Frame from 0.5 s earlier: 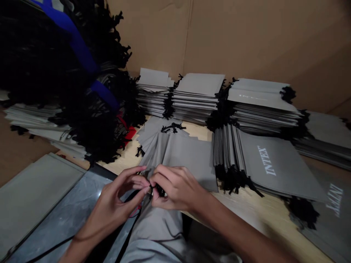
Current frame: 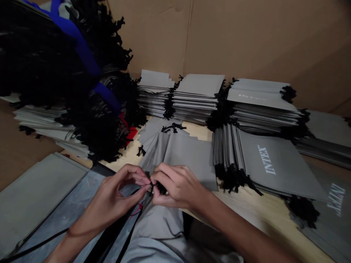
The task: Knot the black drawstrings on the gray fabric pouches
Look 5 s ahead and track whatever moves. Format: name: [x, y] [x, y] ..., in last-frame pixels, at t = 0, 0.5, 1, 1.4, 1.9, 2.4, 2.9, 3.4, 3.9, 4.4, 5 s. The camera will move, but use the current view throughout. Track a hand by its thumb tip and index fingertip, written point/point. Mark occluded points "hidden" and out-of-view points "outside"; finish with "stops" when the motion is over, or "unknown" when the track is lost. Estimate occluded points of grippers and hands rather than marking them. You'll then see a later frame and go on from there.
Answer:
left hand: [149, 185]/[146, 178] [146, 190]/[135, 191] [149, 190]/[134, 189] [154, 191]/[136, 184] [158, 172]/[150, 171] [155, 180]/[154, 168] [154, 186]/[147, 173] [154, 175]/[148, 169] [147, 182]/[139, 172] [144, 183]/[141, 175] [145, 184]/[143, 173]
right hand: [160, 185]/[155, 184] [158, 188]/[152, 185] [159, 192]/[152, 187] [158, 189]/[153, 186] [159, 176]/[159, 174] [163, 180]/[158, 178] [160, 184]/[157, 181] [162, 178]/[157, 174] [164, 177]/[165, 178] [151, 181]/[148, 175] [148, 181]/[146, 176]

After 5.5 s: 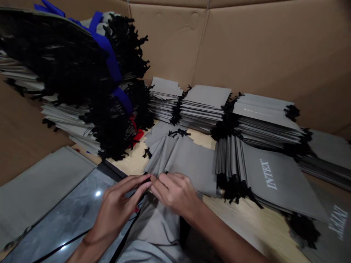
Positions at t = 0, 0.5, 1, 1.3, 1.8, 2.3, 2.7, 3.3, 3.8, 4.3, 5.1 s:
left hand: [148, 184]/[151, 178] [146, 187]/[148, 188] [145, 186]/[149, 184] [148, 190]/[151, 180] [145, 189]/[149, 188] [144, 189]/[147, 186] [141, 181]/[139, 196] [140, 183]/[134, 199] [143, 180]/[141, 202] [141, 185]/[132, 203] [145, 190]/[147, 192]
right hand: [151, 182]/[152, 178] [152, 183]/[155, 192] [151, 184]/[149, 179] [153, 184]/[151, 180] [157, 186]/[151, 185] [159, 186]/[154, 187] [159, 184]/[154, 185] [156, 183]/[152, 185] [159, 181]/[154, 185] [158, 184]/[152, 186] [150, 188]/[155, 190]

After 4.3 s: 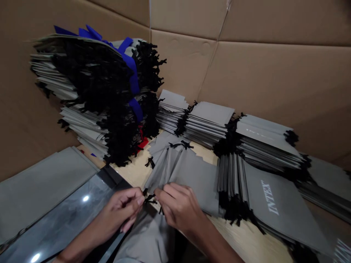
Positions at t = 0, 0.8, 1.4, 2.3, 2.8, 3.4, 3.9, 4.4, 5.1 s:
bunch of gray drawstring pouches: [181, 171] [181, 172] [181, 173] [182, 175] [182, 176] [182, 175] [193, 148] stops
gray pouch with black drawstring: hidden hidden hidden hidden hidden [161, 174] [161, 171] [162, 165] [161, 170]
left hand: [145, 195]/[133, 213] [148, 200]/[149, 203] [145, 198]/[144, 202] [159, 179]/[162, 174] [176, 174]/[170, 166] [137, 185]/[137, 184] [148, 196]/[145, 199] [140, 193]/[141, 193] [135, 194]/[144, 196]
right hand: [161, 195]/[154, 197] [152, 199]/[157, 202] [155, 202]/[154, 204] [187, 171]/[182, 163] [186, 168]/[182, 161] [184, 172]/[177, 165] [169, 184]/[159, 178] [146, 196]/[140, 189] [148, 195]/[141, 192]

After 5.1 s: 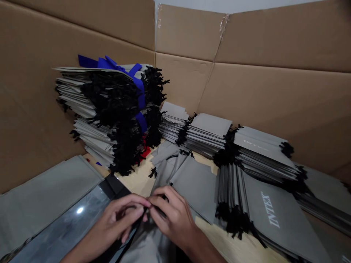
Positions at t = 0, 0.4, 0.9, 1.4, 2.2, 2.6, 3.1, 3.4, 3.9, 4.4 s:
gray pouch with black drawstring: [165, 179] [168, 176] [178, 189] [194, 191] [215, 185] [217, 194] [220, 190] [225, 188] [224, 185] [226, 192]
left hand: [141, 203]/[148, 205] [155, 204]/[163, 190] [176, 176]/[184, 177] [242, 165]/[233, 174] [245, 179]/[234, 187] [246, 186]/[239, 194] [246, 181]/[235, 190] [248, 173]/[235, 185] [250, 176]/[245, 189] [238, 180]/[243, 188]
right hand: [152, 205]/[145, 201] [153, 199]/[153, 196] [185, 180]/[181, 178] [242, 165]/[235, 169] [261, 188]/[256, 174] [253, 189]/[250, 193] [263, 186]/[251, 176] [269, 188]/[255, 177] [251, 181]/[244, 191] [253, 178]/[249, 195]

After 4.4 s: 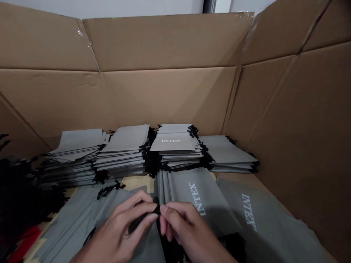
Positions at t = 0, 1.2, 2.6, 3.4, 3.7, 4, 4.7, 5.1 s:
gray pouch with black drawstring: [144, 247] [144, 253] [145, 251] [149, 259] [145, 261] outside outside outside
left hand: [153, 215]/[162, 220] [150, 210]/[157, 211] [156, 210]/[163, 216] [150, 217]/[157, 213] [150, 216]/[159, 215] [153, 215]/[157, 211] [148, 221]/[160, 214] [149, 227]/[162, 221]
right hand: [162, 204]/[165, 232] [157, 207]/[157, 208] [162, 221]/[158, 216] [162, 215]/[159, 218] [162, 218]/[159, 218] [159, 225]/[162, 221] [166, 226]/[162, 224] [168, 225]/[162, 224]

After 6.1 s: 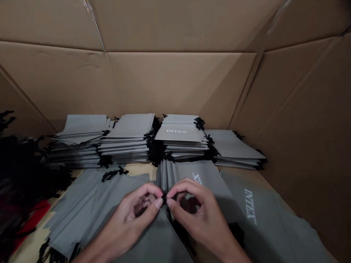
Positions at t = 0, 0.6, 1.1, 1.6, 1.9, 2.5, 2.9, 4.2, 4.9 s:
gray pouch with black drawstring: [151, 241] [151, 242] [142, 244] [142, 245] [143, 246] [145, 252] [142, 247] [134, 256] [138, 252]
left hand: [164, 197]/[161, 203] [159, 196]/[161, 198] [161, 196]/[155, 206] [157, 196]/[155, 205] [157, 201]/[159, 202] [158, 209]/[162, 209] [159, 202]/[160, 206] [163, 222]/[152, 236] [158, 206]/[154, 217]
right hand: [168, 200]/[166, 199] [170, 196]/[166, 198] [173, 194]/[170, 201] [173, 194]/[171, 195] [167, 201]/[166, 209] [167, 205]/[166, 217] [167, 200]/[167, 212] [162, 240]/[167, 225] [164, 203]/[166, 222]

